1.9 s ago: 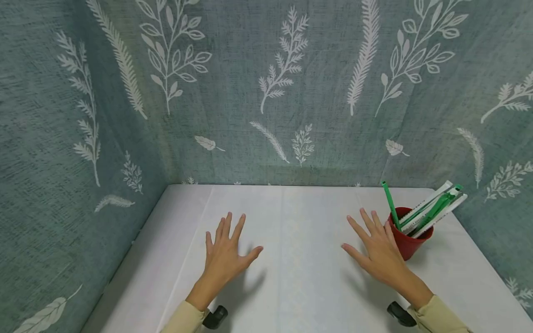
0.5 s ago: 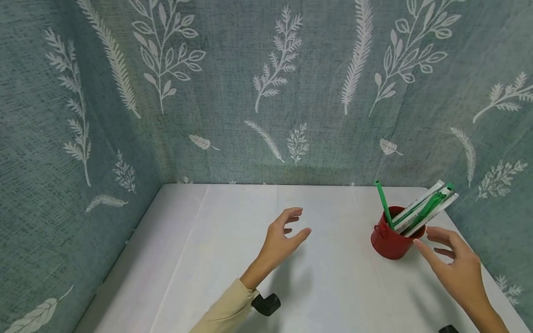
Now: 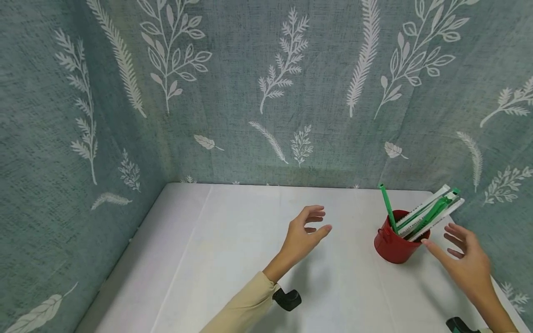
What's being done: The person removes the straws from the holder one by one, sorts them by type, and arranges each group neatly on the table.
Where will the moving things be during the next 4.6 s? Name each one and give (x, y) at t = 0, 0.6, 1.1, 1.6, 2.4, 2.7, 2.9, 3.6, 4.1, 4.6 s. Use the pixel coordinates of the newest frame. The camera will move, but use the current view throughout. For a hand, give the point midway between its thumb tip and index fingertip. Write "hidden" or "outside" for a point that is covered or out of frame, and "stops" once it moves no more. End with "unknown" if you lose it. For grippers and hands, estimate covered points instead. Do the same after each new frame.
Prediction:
green wrapped straw: (390, 211) (390, 211) (390, 211) (390, 211) (394, 213) (396, 211) (397, 210) (397, 198) (388, 189) (376, 195)
left hand: (320, 216) (345, 209) (360, 203) (372, 198) (389, 205) (388, 199) (388, 197) (387, 181) (376, 167) (363, 168)
right hand: (430, 230) (419, 226) (412, 225) stops

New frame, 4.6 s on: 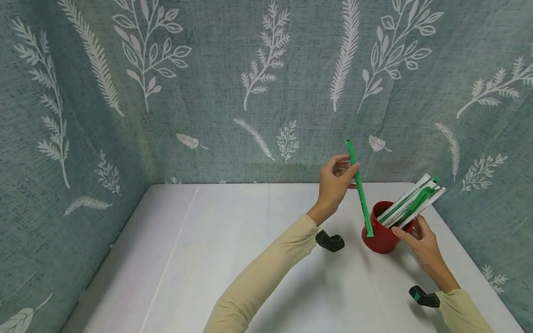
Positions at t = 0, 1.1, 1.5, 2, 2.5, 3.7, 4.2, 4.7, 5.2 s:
green wrapped straw: (360, 188) (346, 215) (347, 219) (349, 226) (349, 231) (348, 232) (351, 229) stops
left hand: (347, 161) (337, 186) (337, 193) (338, 201) (336, 208) (333, 209) (338, 205) (345, 198) (356, 196)

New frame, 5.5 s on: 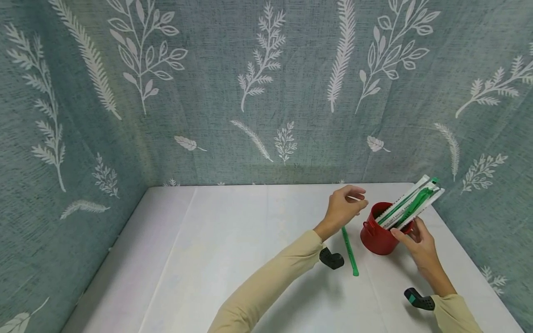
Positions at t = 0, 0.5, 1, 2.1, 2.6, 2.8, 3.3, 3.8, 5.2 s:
green wrapped straw: (408, 210) (408, 210) (408, 210) (414, 206) (414, 209) (412, 207) (402, 196) (397, 187) (365, 185)
left hand: (359, 197) (372, 197) (386, 198) (402, 207) (405, 211) (403, 207) (395, 186) (389, 177) (353, 167)

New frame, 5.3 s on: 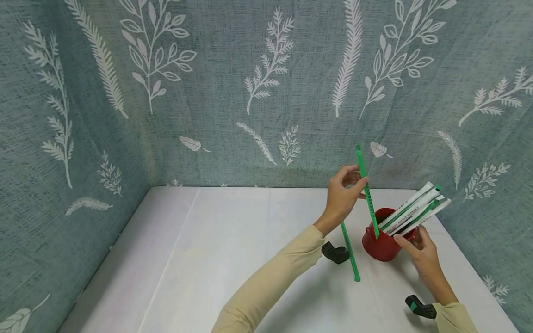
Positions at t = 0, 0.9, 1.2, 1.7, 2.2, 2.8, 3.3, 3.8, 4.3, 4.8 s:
green wrapped straw: (367, 191) (353, 205) (352, 209) (347, 213) (344, 219) (340, 225) (337, 231) (337, 236) (338, 239) (336, 243)
left hand: (357, 172) (344, 185) (342, 188) (338, 192) (336, 198) (332, 203) (328, 209) (326, 215) (326, 221) (322, 223)

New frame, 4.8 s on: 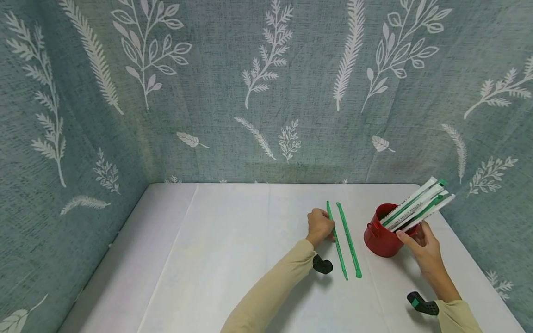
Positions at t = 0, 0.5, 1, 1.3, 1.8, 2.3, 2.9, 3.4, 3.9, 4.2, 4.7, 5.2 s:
left hand: (323, 219) (324, 218) (323, 224) (324, 224) (326, 218) (338, 209) (347, 202) (360, 199) (377, 197) (391, 200) (402, 206) (413, 213)

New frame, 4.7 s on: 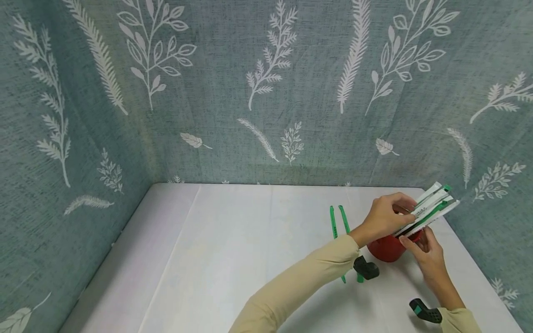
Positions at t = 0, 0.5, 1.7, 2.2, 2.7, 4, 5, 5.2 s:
green wrapped straw: (425, 218) (430, 215) (422, 212) (417, 198) (415, 191) (377, 195) (359, 209) (355, 212)
left hand: (406, 210) (417, 218) (414, 214) (410, 192) (408, 185) (368, 181) (350, 193) (347, 194)

